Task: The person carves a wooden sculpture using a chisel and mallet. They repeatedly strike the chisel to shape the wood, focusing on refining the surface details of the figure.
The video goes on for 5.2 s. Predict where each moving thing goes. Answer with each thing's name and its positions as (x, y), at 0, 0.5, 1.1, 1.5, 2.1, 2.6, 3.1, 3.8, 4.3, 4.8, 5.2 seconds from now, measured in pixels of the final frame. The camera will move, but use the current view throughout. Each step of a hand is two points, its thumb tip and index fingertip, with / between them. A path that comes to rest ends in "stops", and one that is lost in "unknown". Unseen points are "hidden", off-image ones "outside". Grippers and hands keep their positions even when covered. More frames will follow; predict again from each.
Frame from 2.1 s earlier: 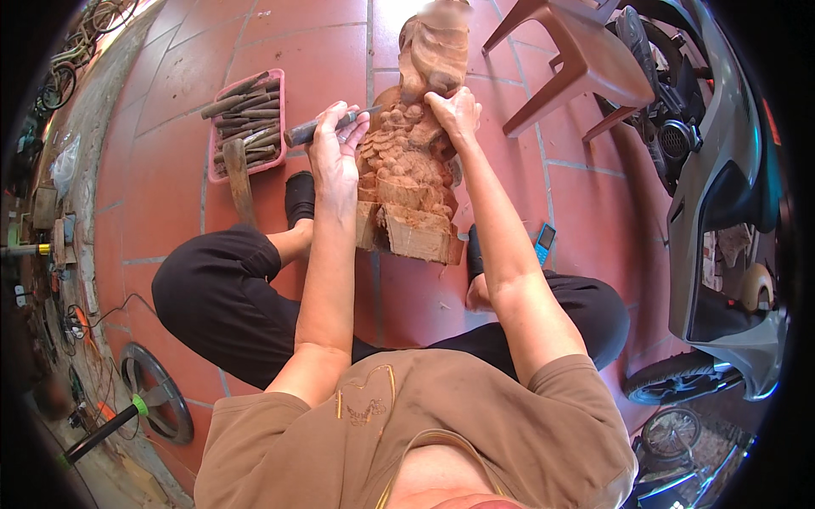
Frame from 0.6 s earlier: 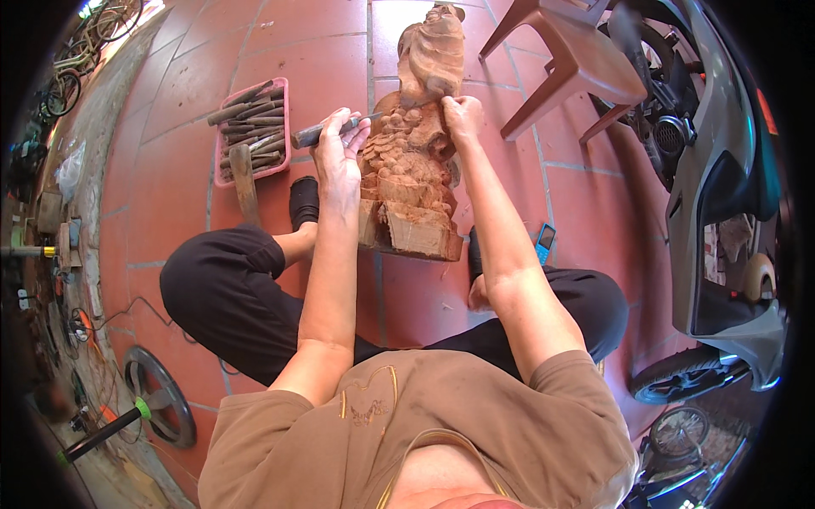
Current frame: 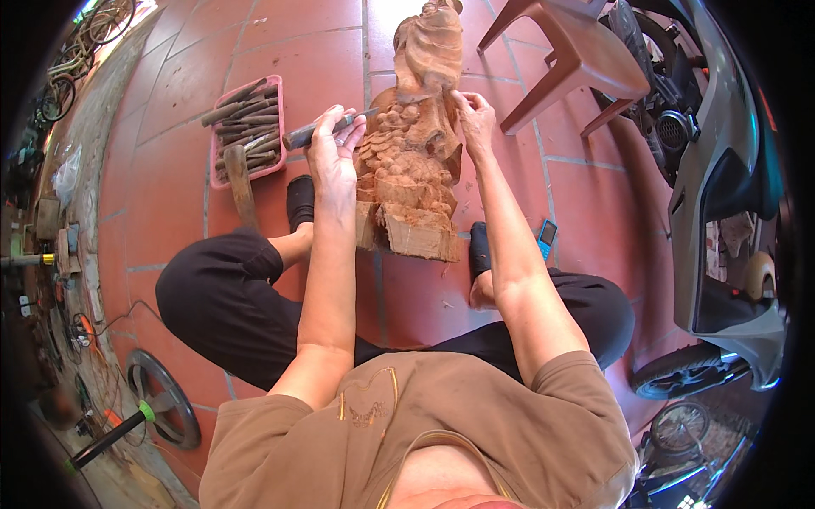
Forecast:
dark-handled carving chisel: (320, 130) (319, 132) (320, 132) (322, 131) (323, 131) (322, 131) (320, 131) (343, 79) (451, 59) (433, 41) (453, 74)
left hand: (334, 111)/(337, 109) (335, 112)/(337, 110) (335, 112)/(335, 114) (337, 112)/(337, 113) (337, 112)/(339, 112) (337, 111)/(337, 112) (334, 113)/(334, 114) (371, 68)/(369, 66) (471, 80)/(447, 65) (460, 60)/(431, 59) (462, 87)/(440, 71)
right hand: (448, 97)/(456, 100) (442, 94)/(449, 96) (441, 78)/(450, 81) (475, 95)/(468, 101) (455, 99)/(456, 107) (463, 77)/(461, 84) (433, 85)/(434, 85) (431, 102)/(436, 87) (440, 110)/(435, 104) stops

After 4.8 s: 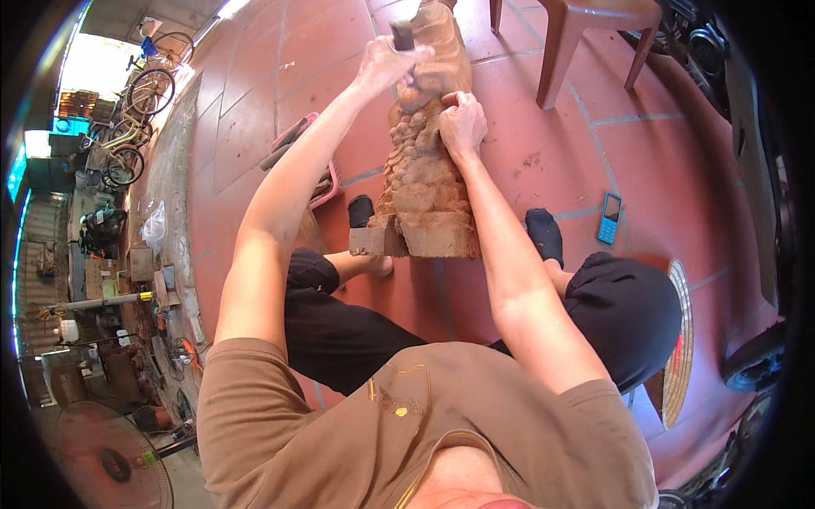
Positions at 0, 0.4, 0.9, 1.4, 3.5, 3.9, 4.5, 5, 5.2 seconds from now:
dark-handled carving chisel: (405, 46) (440, 68) (407, 98) (413, 116) (385, 102) (393, 92) (406, 118) (409, 127) (411, 130)
left hand: (437, 53)/(414, 62) (452, 78)/(430, 69) (430, 91)/(419, 83) (427, 108)/(423, 91) (415, 99)/(413, 95) (416, 94)/(413, 88) (429, 113)/(426, 99) (416, 123)/(423, 108) (422, 126)/(428, 109)

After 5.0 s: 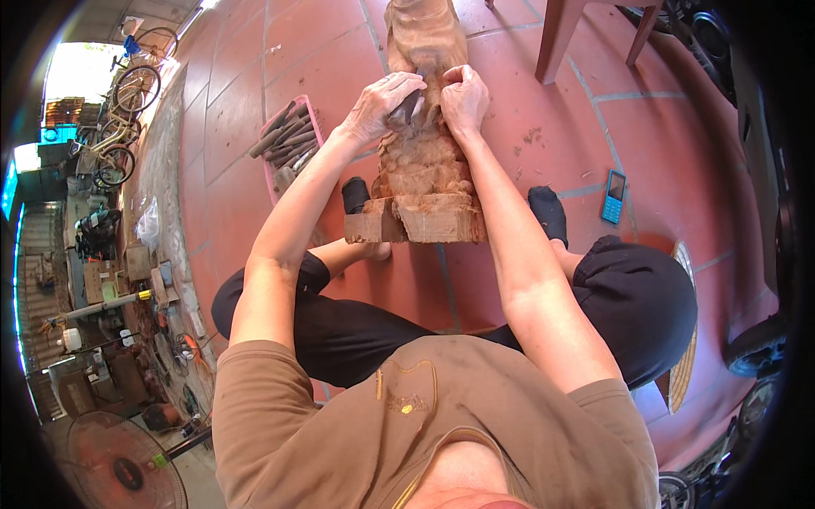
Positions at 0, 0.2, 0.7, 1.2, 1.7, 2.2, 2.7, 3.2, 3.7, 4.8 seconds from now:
dark-handled carving chisel: (409, 104) (411, 107) (415, 105) (411, 102) (412, 104) (408, 103) (412, 105) (413, 100) (393, 91) (396, 94)
left hand: (416, 100)/(423, 84) (422, 102)/(429, 85) (422, 103)/(431, 85) (422, 101)/(428, 85) (428, 99)/(432, 83) (421, 104)/(429, 81) (424, 101)/(426, 85) (431, 93)/(428, 81) (412, 84)/(408, 74) (416, 89)/(407, 76)

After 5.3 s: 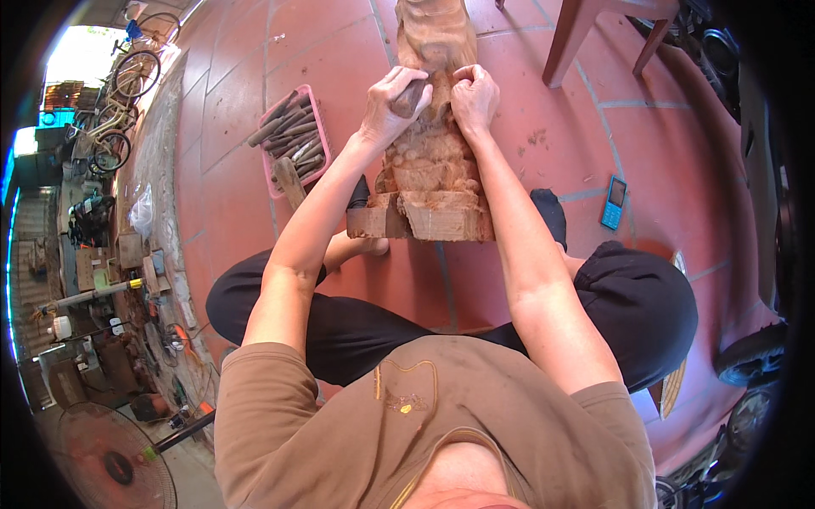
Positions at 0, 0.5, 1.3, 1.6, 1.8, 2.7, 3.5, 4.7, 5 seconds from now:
left hand: (429, 89)/(424, 75) (425, 88)/(420, 76) (434, 95)/(438, 79) (430, 99)/(437, 81) (427, 97)/(435, 82) (430, 87)/(432, 72) (433, 88)/(431, 74) (429, 88)/(425, 77) (419, 74)/(412, 65)

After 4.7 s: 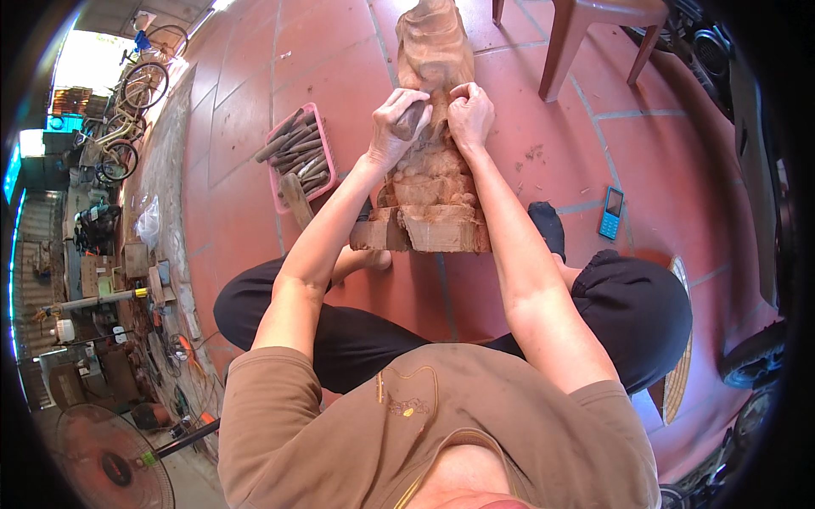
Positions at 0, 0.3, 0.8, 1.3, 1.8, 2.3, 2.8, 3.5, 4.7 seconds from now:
dark-handled carving chisel: (411, 116) (398, 105) (403, 101) (415, 116) (489, 108) (467, 102) (471, 104) (476, 107) hidden
carved wooden statue: (432, 137) (431, 140) (432, 138) (435, 139) (440, 133) (441, 128) (440, 132) (441, 131) (447, 130)
left hand: (428, 107)/(424, 97) (418, 94)/(411, 85) (422, 92)/(417, 82) (438, 106)/(421, 91) (424, 136)/(414, 113) (431, 126)/(423, 117) (432, 127)/(425, 119) stops
right hand: (462, 99)/(456, 96) (463, 99)/(456, 96) (464, 100)/(457, 96) (452, 90)/(444, 91) (472, 77)/(467, 82) (442, 82)/(453, 87) (439, 81)/(455, 82) (450, 88)/(459, 89) (473, 84)/(480, 89)

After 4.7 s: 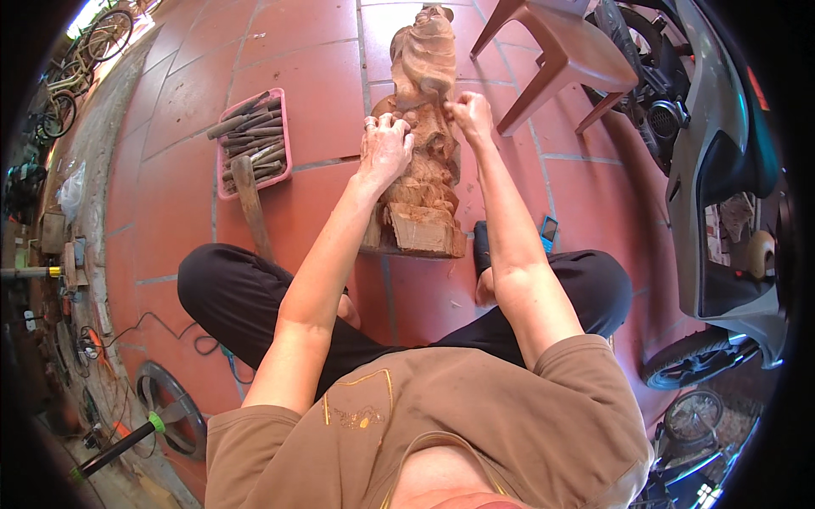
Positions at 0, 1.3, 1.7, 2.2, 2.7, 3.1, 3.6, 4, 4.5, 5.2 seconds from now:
dark-handled carving chisel: hidden (460, 126) (445, 115) (448, 122) (446, 116) (451, 121) (459, 117) (475, 133) (436, 132) (364, 124)
left hand: (409, 137)/(406, 129) (404, 137)/(400, 128) (403, 138)/(400, 130) (401, 136)/(399, 129) (402, 137)/(400, 130) (402, 134)/(400, 127) (402, 136)/(399, 128) (404, 135)/(401, 129) (427, 151)/(449, 130) (367, 116)/(361, 112)
right hand: (447, 107)/(452, 113) (444, 106)/(449, 113) (426, 95)/(433, 101) (434, 100)/(440, 109) (429, 97)/(436, 103) (436, 104)/(442, 110) (430, 95)/(437, 97) (459, 102)/(461, 101) (434, 95)/(438, 94) (438, 108)/(427, 92)

